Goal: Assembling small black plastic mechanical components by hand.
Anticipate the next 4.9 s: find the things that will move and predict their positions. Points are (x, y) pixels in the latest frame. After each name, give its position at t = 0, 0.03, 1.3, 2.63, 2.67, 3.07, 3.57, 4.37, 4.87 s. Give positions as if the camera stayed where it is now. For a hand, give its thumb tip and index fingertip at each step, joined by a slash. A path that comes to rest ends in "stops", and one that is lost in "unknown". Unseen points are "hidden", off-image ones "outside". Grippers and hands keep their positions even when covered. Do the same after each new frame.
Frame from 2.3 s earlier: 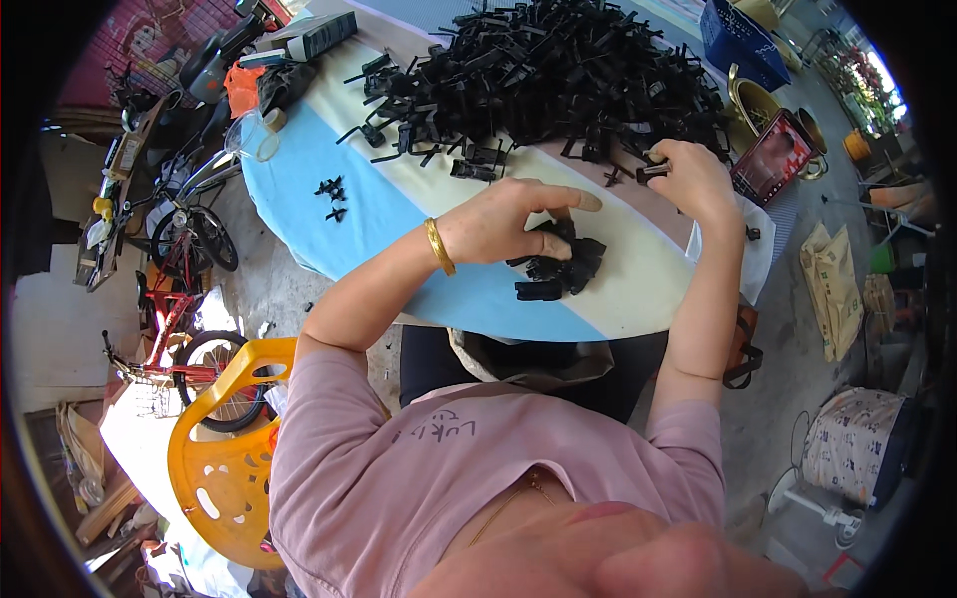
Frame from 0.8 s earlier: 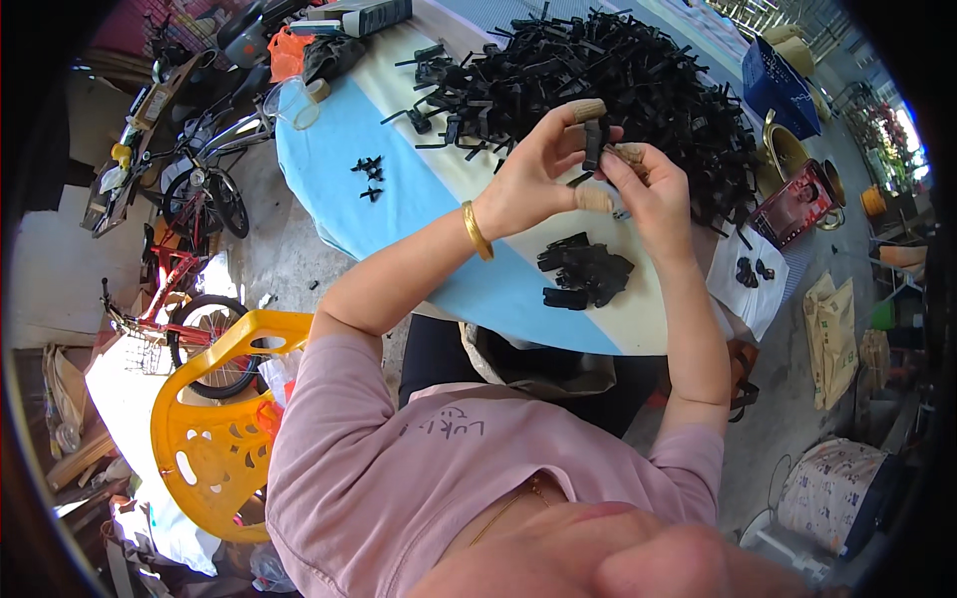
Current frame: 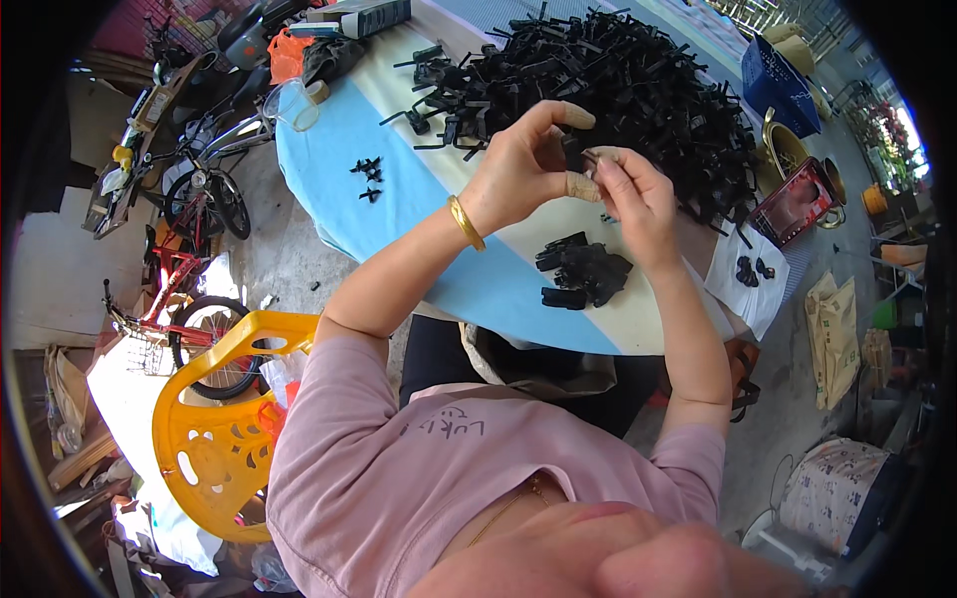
small metal hand tool: (594, 157) (589, 160) (620, 171) (604, 163) (604, 163) (610, 165) (614, 156) (620, 142) (600, 157)
black plastic component: (574, 152) (573, 153) (608, 172) (589, 153) (589, 153) (591, 161) (625, 252) stops
black plastic component: hidden hidden hidden hidden hidden hidden (612, 175) (590, 141) (579, 148)
left hand: (582, 188)/(580, 133) (584, 188)/(582, 135) (594, 209)/(594, 125) (589, 175)/(592, 140) (589, 175)/(591, 142) (597, 181)/(594, 149) (600, 231)/(606, 207) (593, 170)/(592, 113) (586, 170)/(590, 130)
right hand: (602, 164)/(589, 158) (600, 165)/(587, 159) (604, 179)/(604, 165) (610, 167)/(600, 169) (609, 167)/(599, 169) (617, 164)/(605, 170) (629, 182)/(617, 162) (626, 148)/(609, 141) (605, 165)/(592, 166)

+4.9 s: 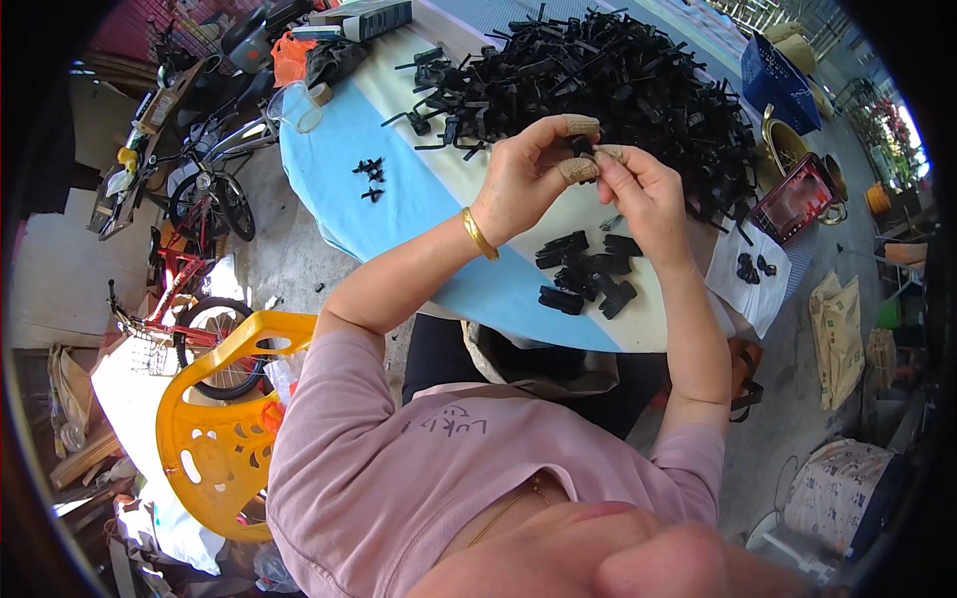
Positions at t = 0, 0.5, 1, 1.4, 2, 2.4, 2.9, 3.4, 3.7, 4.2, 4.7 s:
small metal hand tool: (600, 154) (603, 160) (647, 173) (625, 172) (605, 165) (643, 164) (630, 168) (613, 173) (620, 149) (599, 156) (616, 160)
black plastic component: (579, 145) (578, 154) (614, 191) (596, 171) (578, 163) (599, 238) (597, 230) stops
black plastic component: hidden hidden hidden hidden hidden hidden (611, 169) (583, 147) (591, 150) (578, 150) (584, 161)
left hand: (586, 167)/(590, 127) (587, 174)/(588, 131) (573, 230)/(606, 132) (591, 190)/(583, 176) (585, 178)/(588, 150) (597, 262)/(610, 231) (595, 167)/(600, 169) (599, 182)/(603, 118) (597, 169)/(596, 126) (588, 170)/(593, 138) (592, 183)/(597, 120)
right hand: (604, 162)/(592, 164) (608, 161)/(596, 162) (620, 191)/(619, 172) (607, 186)/(604, 165) (605, 171)/(600, 178) (640, 175)/(639, 155) (629, 168)/(626, 158) (597, 183)/(601, 175) (622, 156)/(607, 144) (604, 164)/(587, 163) (595, 169)/(597, 150)

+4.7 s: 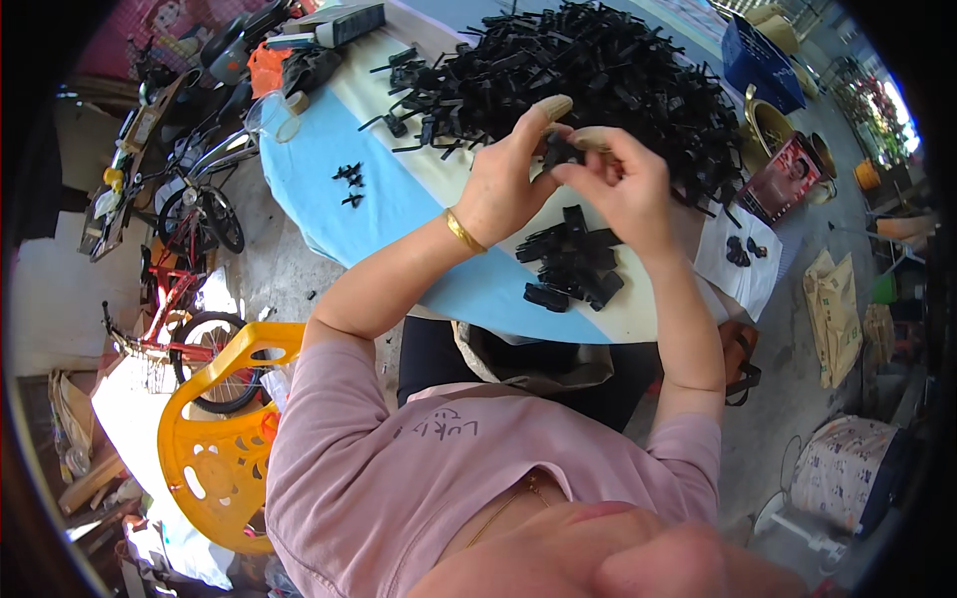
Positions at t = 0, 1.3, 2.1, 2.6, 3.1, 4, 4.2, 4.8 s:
small metal hand tool: (592, 149) (580, 155) (576, 157) (624, 133) (613, 134) (568, 150) (573, 151) (634, 140)
black plastic component: (559, 152) (565, 145) (558, 148) (574, 209) (572, 219) stops
black plastic component: hidden hidden hidden hidden (569, 140) (549, 143) (544, 148) (598, 159)
left hand: (569, 174)/(569, 110) (560, 165)/(552, 145) (565, 165)/(564, 139) (578, 235)/(585, 194) (570, 178)/(559, 94) (561, 163)/(562, 128) (564, 164)/(561, 124) (567, 182)/(580, 138)
right hand: (571, 160)/(572, 141) (585, 158)/(580, 157) (575, 162)/(569, 173) (613, 145)/(615, 129) (587, 141)/(595, 138) (575, 155)/(562, 158) (577, 154)/(565, 160) (616, 144)/(607, 132)

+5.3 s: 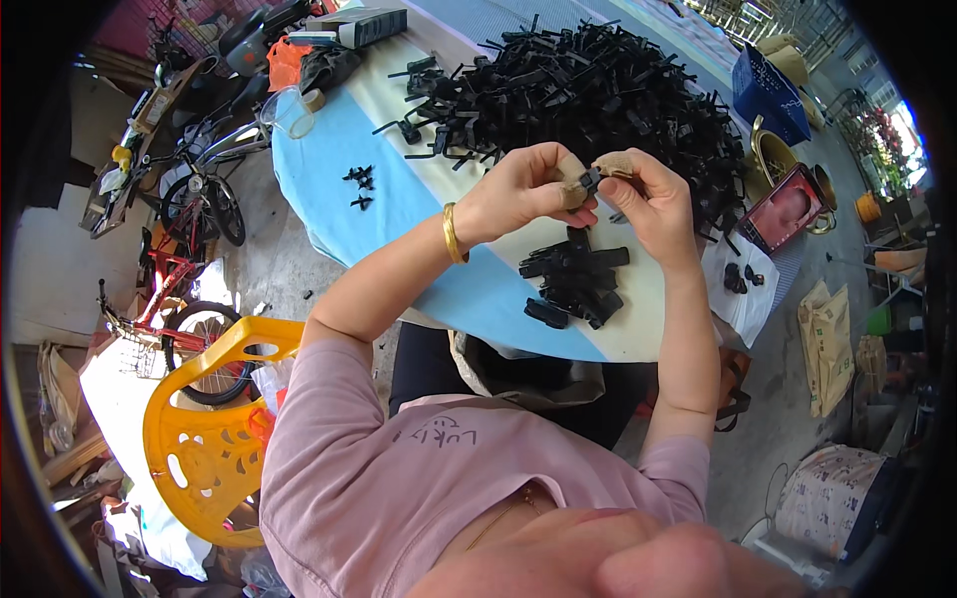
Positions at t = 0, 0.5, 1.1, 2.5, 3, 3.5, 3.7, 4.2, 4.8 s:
small metal hand tool: (618, 175) (589, 171) (658, 158) (587, 167) (585, 172) (613, 186) (616, 168) (587, 167) (617, 160)
black plastic component: (589, 179) (572, 164) (593, 223) (573, 239) stops
black plastic component: hidden hidden hidden (569, 158) (560, 171) (572, 161) (590, 191) (568, 159) (568, 200)
left hand: (580, 195)/(579, 184) (575, 184)/(581, 149) (589, 247)/(599, 214) (576, 178)/(575, 148) (570, 183)/(573, 153) (559, 147)/(581, 133) (587, 192)/(604, 153) (577, 179)/(581, 141) (572, 216)/(580, 177)
right hand: (602, 182)/(598, 167) (599, 173)/(594, 176) (639, 165)/(633, 155) (590, 171)/(581, 173) (584, 176)/(576, 181) (590, 190)/(601, 177) (591, 175)/(606, 166) (593, 172)/(579, 171) (623, 160)/(610, 159)

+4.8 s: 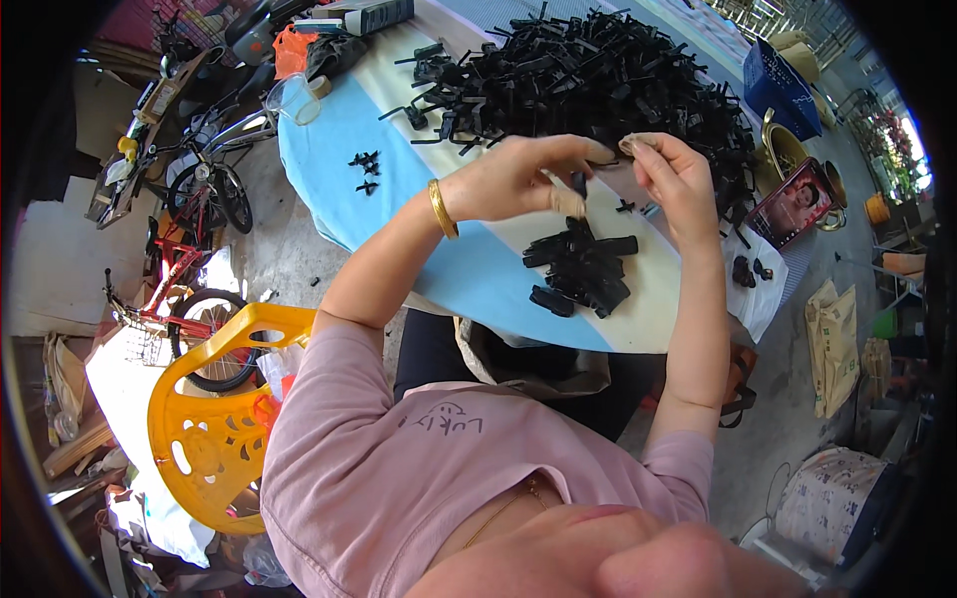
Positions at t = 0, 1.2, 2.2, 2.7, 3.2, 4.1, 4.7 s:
small metal hand tool: (628, 147) (626, 143) (603, 154) (593, 160) (619, 159) (595, 150) (614, 144)
black plastic component: hidden (588, 154) (587, 142) (573, 150) (552, 123) (575, 143) (583, 151)
left hand: (582, 202)/(590, 163) (564, 146)/(573, 121) (582, 165)/(589, 120) (578, 168)/(576, 144) (537, 104)/(562, 89) (585, 166)/(586, 128) (577, 172)/(584, 140)
right hand: (634, 147)/(621, 145) (608, 154)/(606, 140) (606, 159)/(596, 156) (598, 167)/(588, 168) (605, 163)/(608, 150) (602, 158)/(587, 156) (623, 147)/(612, 146)

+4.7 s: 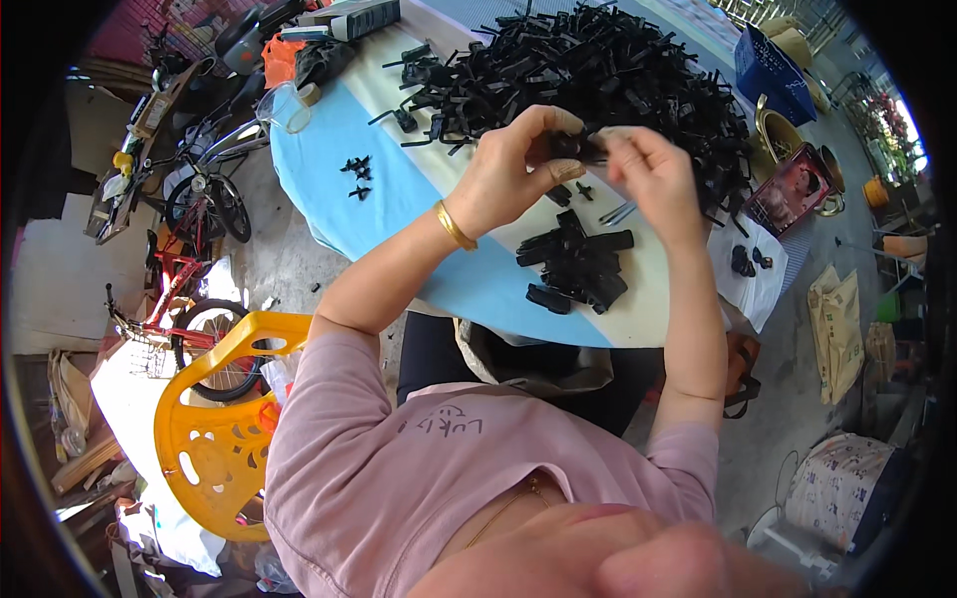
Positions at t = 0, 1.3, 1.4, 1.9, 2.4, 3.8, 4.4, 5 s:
small metal hand tool: (601, 138) (602, 140) (604, 137) (577, 149) (586, 140) (581, 156) (670, 123) (582, 169)
black plastic component: hidden (551, 116) (567, 130) (559, 141) (564, 146) (560, 150) (594, 237) hidden
left hand: (566, 168)/(571, 135) (553, 137)/(557, 97) (563, 149)/(567, 107) (566, 159)/(566, 129) (576, 169)/(570, 123) (574, 168)/(573, 137) (596, 260)/(610, 222) (562, 147)/(578, 104)
right hand: (610, 140)/(600, 140) (604, 148)/(597, 142) (612, 143)/(597, 138) (584, 156)/(569, 157) (589, 156)/(582, 150) (593, 158)/(587, 163) (662, 125)/(670, 115) (577, 177)/(578, 163)

